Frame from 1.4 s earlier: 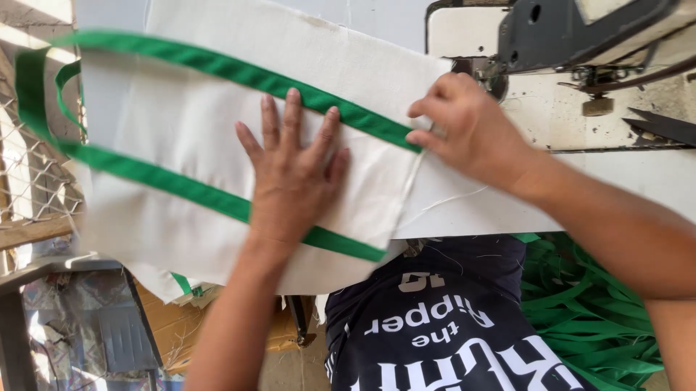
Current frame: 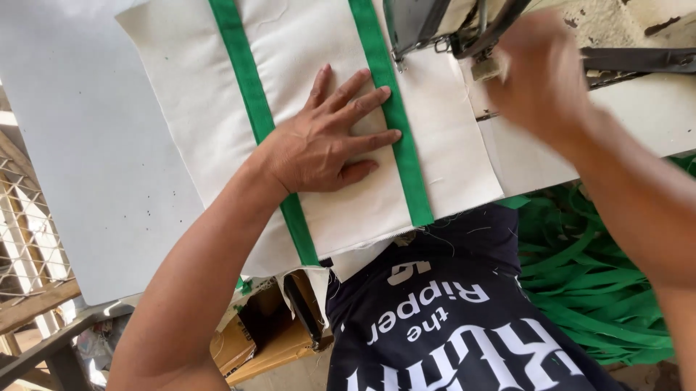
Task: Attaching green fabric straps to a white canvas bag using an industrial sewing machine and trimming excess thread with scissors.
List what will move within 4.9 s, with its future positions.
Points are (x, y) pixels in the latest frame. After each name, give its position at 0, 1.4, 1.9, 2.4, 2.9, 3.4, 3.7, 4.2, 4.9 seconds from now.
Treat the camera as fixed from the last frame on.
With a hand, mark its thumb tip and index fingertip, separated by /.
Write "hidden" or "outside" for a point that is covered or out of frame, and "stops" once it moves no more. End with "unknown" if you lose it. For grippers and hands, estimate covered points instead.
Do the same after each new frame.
white canvas bag panel with green strap: (321, 114) (319, 93) (318, 94) (316, 102) (314, 98) (346, 122) (360, 162) (367, 157) (364, 157)
left hand: (375, 163)/(399, 136) outside outside (406, 144)/(366, 69) (379, 23)/outside (385, 41)/(386, 12) (406, 87)/(385, 43) (434, 90)/(397, 9) (419, 83)/(403, 9)
right hand: (484, 52)/(474, 41) (428, 220)/(421, 210) (427, 224)/(419, 210) (425, 219)/(418, 206) (429, 218)/(419, 210) (452, 244)/(442, 241) (462, 276)/(456, 271) (475, 278)/(461, 271) (468, 280)/(459, 275)

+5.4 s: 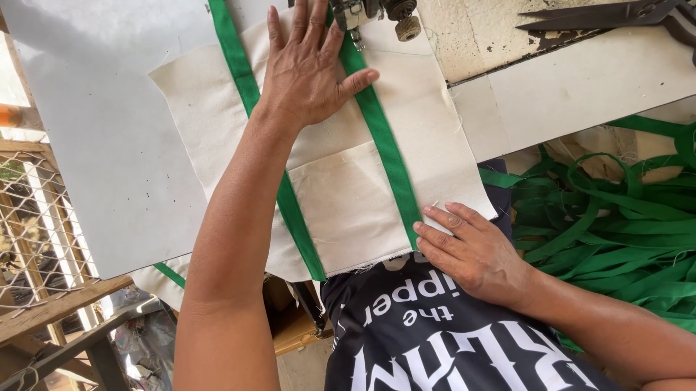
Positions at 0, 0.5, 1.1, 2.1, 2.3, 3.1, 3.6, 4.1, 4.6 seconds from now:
left hand: (377, 70)/(339, 15) (383, 87)/(342, 24) (381, 72)/(342, 18) (378, 60)/(337, 17) (383, 122)/(378, 100) (377, 86)/(343, 65) (382, 83)/(345, 64) (378, 88)/(344, 68) (317, 12)/(314, 9)
right hand: (426, 246)/(418, 242) (431, 267)/(422, 261) stops

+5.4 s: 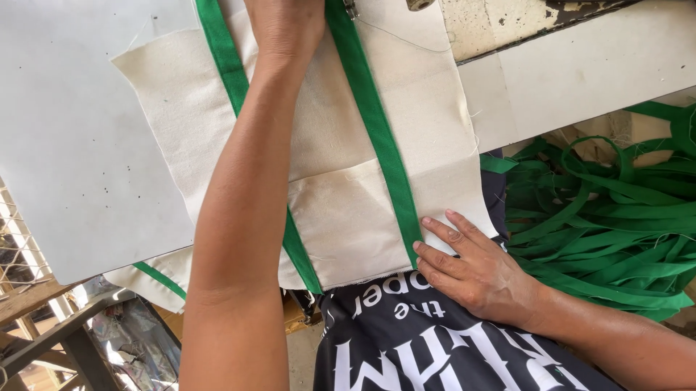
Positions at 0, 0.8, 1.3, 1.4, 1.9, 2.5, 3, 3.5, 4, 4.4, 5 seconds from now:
white canvas bag panel with green strap: (307, 141) (315, 144) (309, 142) (308, 142) (303, 139) (305, 136) (301, 140) (315, 148) stops
left hand: (316, 6)/(310, 0) (364, 78)/(347, 48) (364, 86)/(344, 60) (364, 88)/(344, 62) (360, 88)/(338, 67) (356, 89)/(335, 73) (351, 86)/(340, 50) (366, 174)/(359, 183) (368, 173)/(368, 175) (367, 175)/(385, 178) (365, 175)/(385, 176)
right hand: (426, 267)/(421, 265) (431, 268)/(427, 262) (429, 272)/(424, 265) (429, 272)/(423, 265) (424, 270)/(419, 267) (422, 274)/(415, 268) (424, 277)/(415, 270) (428, 291)/(419, 285) (429, 280)/(418, 275) (433, 278)/(419, 275) (427, 283)/(418, 277)

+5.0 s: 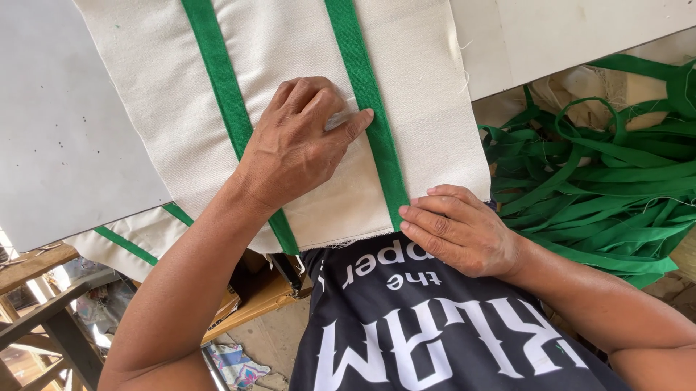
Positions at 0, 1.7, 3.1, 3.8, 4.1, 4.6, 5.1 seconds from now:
white canvas bag panel with green strap: (294, 81) (283, 49) (288, 46) (280, 40) (270, 15) (270, 23) outside
right hand: (414, 231)/(404, 226) (386, 155)/(393, 158) (393, 141)/(387, 140) (383, 120)/(380, 123) (377, 93)/(370, 95) (380, 131)/(372, 86) (359, 80)/(353, 24)

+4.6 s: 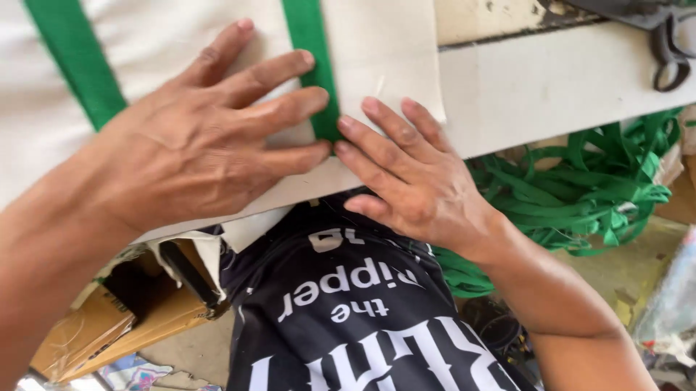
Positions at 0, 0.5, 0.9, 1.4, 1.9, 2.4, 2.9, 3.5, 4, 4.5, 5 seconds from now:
white canvas bag panel with green strap: (196, 38) outside outside outside (67, 140) (55, 113) (351, 179) (374, 114) (379, 90) (374, 14) outside
left hand: (284, 176)/(321, 154) (266, 76)/(289, 64) outside unknown
right hand: (344, 203)/(337, 143) (324, 140)/(320, 63) (309, 83)/outside outside (318, 200)/(303, 129) (276, 185)/(294, 118) (360, 77)/(387, 3) (386, 79)/outside (345, 241)/(332, 153) (340, 143)/(317, 24) (326, 164)/(310, 69)

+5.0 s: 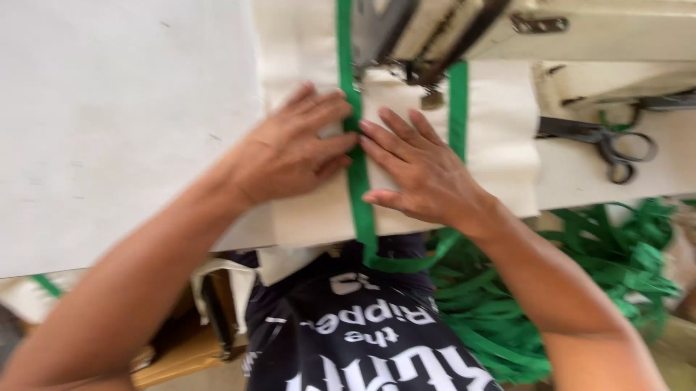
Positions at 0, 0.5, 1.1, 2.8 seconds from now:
white canvas bag panel with green strap: (402, 103) (405, 83) (404, 53) (396, 31)
left hand: (349, 165)/(357, 141) (363, 194)/(363, 171) (354, 116)/(333, 99) (315, 23)/outside
right hand: (363, 204)/(361, 142) (371, 232)/(368, 172) (371, 155)/(363, 100) (394, 168)/(381, 156)

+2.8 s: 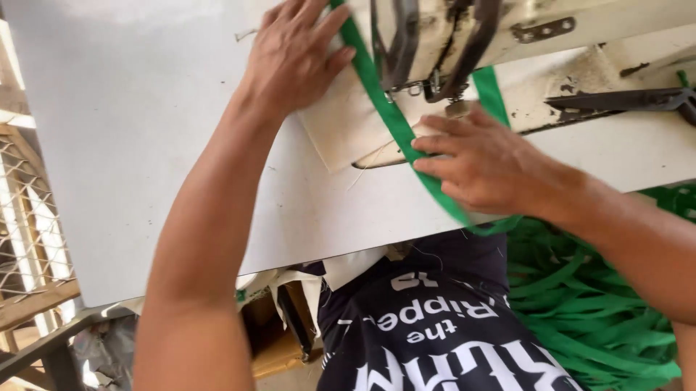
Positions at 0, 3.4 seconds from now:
white canvas bag panel with green strap: (419, 49) (136, 204)
left hand: (345, 58)/(335, 19) (197, 156)/(157, 119)
right hand: (434, 175)/(420, 165) (502, 240)/(470, 205)

